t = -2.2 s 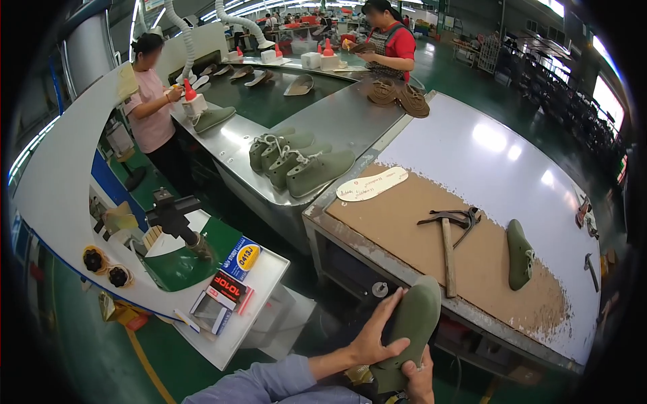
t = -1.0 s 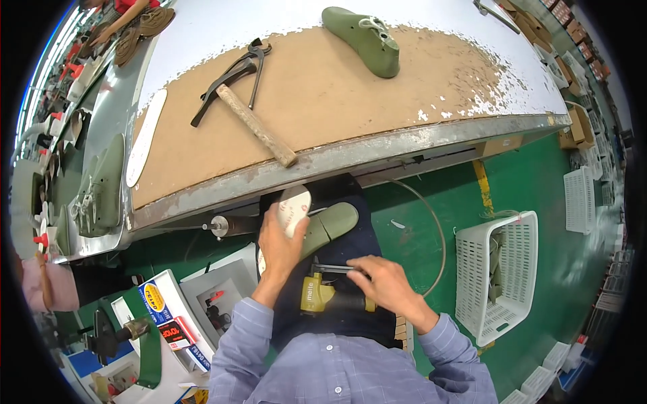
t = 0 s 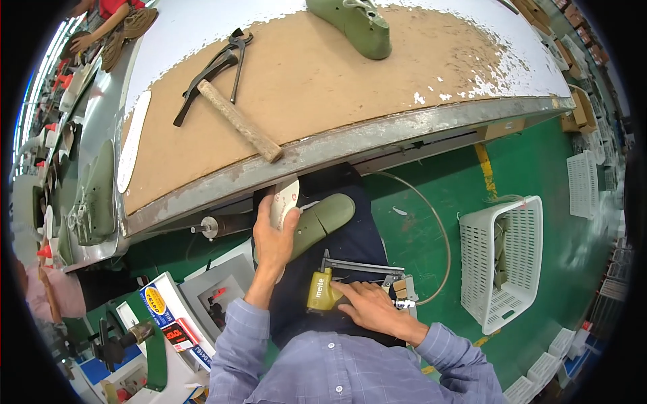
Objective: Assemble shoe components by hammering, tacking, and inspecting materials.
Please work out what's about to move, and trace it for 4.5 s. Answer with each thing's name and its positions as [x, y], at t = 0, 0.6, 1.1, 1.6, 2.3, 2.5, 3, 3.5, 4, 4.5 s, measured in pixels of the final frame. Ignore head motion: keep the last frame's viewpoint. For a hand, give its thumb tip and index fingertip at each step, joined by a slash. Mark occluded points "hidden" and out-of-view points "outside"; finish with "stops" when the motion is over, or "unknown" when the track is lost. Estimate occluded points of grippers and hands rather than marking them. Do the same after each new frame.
green shoe last with white string: [313, 226] [313, 226] [302, 231] [303, 233] hidden hidden hidden hidden [87, 224] [135, 172]
white insole with red markings: [284, 205] [223, 259] [306, 234] [307, 235] [306, 235] [307, 232] [305, 233] [314, 226] hidden hidden
yellow and black pneumatic staple gun: [334, 289] [334, 289] [334, 289] [388, 261] [337, 259] [316, 267] [302, 281] [338, 287] [332, 281] [329, 288]
left hand: [298, 210]/[272, 191] [246, 269]/[202, 252] [337, 240]/[321, 201] [338, 237]/[323, 203] [322, 243]/[306, 208] [292, 269]/[270, 239] [296, 269]/[270, 235] [335, 230]/[321, 189] [97, 236]/[89, 237] [115, 213]/[127, 222]
right hand: [341, 307]/[335, 283] [339, 307]/[332, 286] [340, 308]/[334, 284] [392, 294]/[387, 255] [338, 291]/[348, 249] [321, 298]/[327, 255] [316, 310]/[311, 266] [345, 311]/[350, 270] [345, 297]/[342, 271] [366, 54]/[385, 30]

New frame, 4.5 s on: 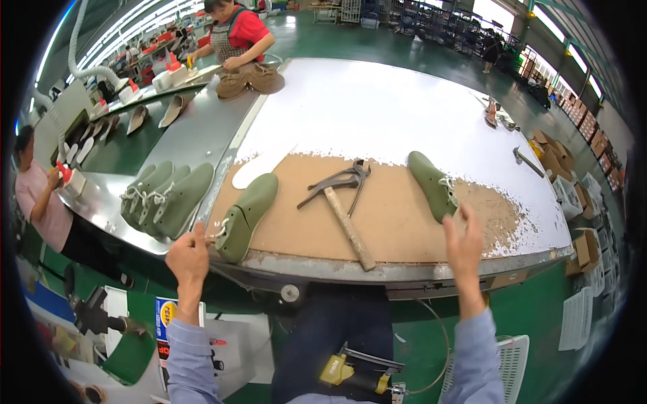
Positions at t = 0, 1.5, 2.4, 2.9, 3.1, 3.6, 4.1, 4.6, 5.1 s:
green shoe last with white string: [434, 186] [331, 312] [332, 329] [334, 326] [335, 326] [333, 326] [340, 321] [349, 316] [349, 317]
white insole with red markings: [261, 166] [367, 335] [331, 332] [324, 330] [325, 331] [329, 332] [342, 333] [353, 328] [353, 327]
yellow and black pneumatic staple gun: [350, 372] [350, 372] [350, 372] [390, 367] [396, 364] [371, 354] [339, 363] [330, 364] [347, 373]
left hand: [202, 226]/[202, 239] [365, 354]/[385, 322] [356, 342]/[360, 314] [346, 341]/[356, 312] [348, 341]/[357, 313] [353, 339]/[361, 312] [316, 352]/[315, 324] [319, 350]/[320, 317] [334, 346]/[326, 306]
right hand: [447, 221]/[462, 207] [389, 304]/[376, 302] [350, 388]/[353, 371] [404, 375]/[382, 368] [396, 380]/[401, 355] [366, 376]/[382, 345] [341, 384]/[351, 355] [332, 388]/[338, 351] [351, 389]/[359, 359]

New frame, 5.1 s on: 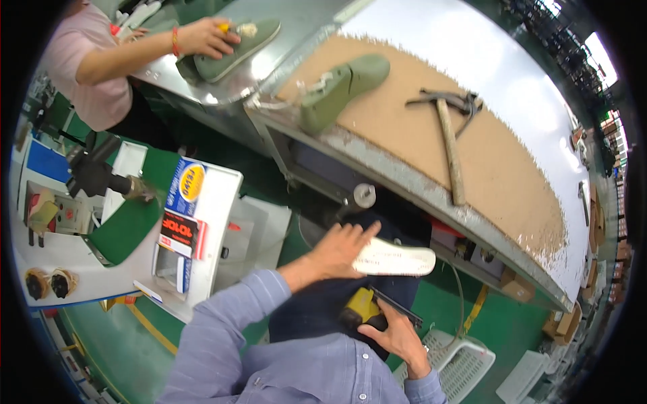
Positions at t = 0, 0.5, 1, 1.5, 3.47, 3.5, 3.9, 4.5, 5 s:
green shoe last with white string: [342, 91] [342, 91] [327, 63] [202, 27] hidden hidden hidden hidden hidden
green shoe last with white string: [387, 245] [448, 254] [361, 87] [226, 36] hidden hidden hidden hidden hidden
white insole with red markings: [387, 259] [419, 253] hidden hidden hidden hidden hidden hidden hidden
yellow and black pneumatic staple gun: [364, 308] [373, 317] [373, 317] [368, 306] [464, 115] [458, 113] [499, 156] [480, 150] [480, 150]
left hand: [362, 271]/[376, 224] [382, 191]/[406, 154] [343, 112]/[312, 91] [209, 53]/[193, 38] [443, 139]/[451, 118] [438, 135]/[442, 113] [516, 186]/[506, 174] [479, 328]/[478, 323] [473, 321]/[470, 315]
right hand: [362, 328]/[382, 297] [487, 304]/[450, 261] [327, 155]/[339, 123] [369, 331]/[377, 317] [352, 355]/[351, 355] [352, 355]/[352, 354] [319, 360]/[318, 358] outside outside

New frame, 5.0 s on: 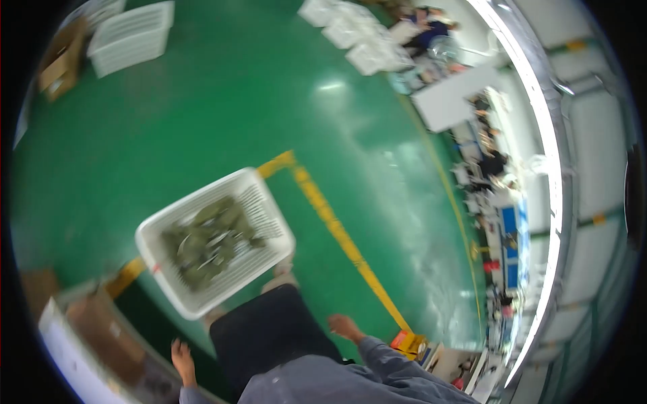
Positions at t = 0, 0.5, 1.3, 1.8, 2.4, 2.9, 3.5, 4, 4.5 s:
white plastic basket: [215, 242] [215, 242] [210, 235] [218, 237] [264, 280] [310, 291] [248, 396] hidden hidden
pile of green shoe lasts: [210, 242] [210, 242] [213, 247] [211, 235] [272, 283] [287, 268] hidden hidden hidden
left hand: [183, 344]/[179, 340] [246, 311]/[236, 305] [218, 285]/[216, 278] [212, 277]/[208, 271] [308, 349]/[299, 332] [403, 365]/[401, 366] outside unknown
right hand: [328, 323]/[325, 323] [377, 302]/[375, 306] [376, 308]/[373, 314] [377, 309]/[371, 318] [291, 266]/[278, 278] [307, 262]/[285, 275] [300, 352]/[254, 357] [277, 377]/[235, 382] outside

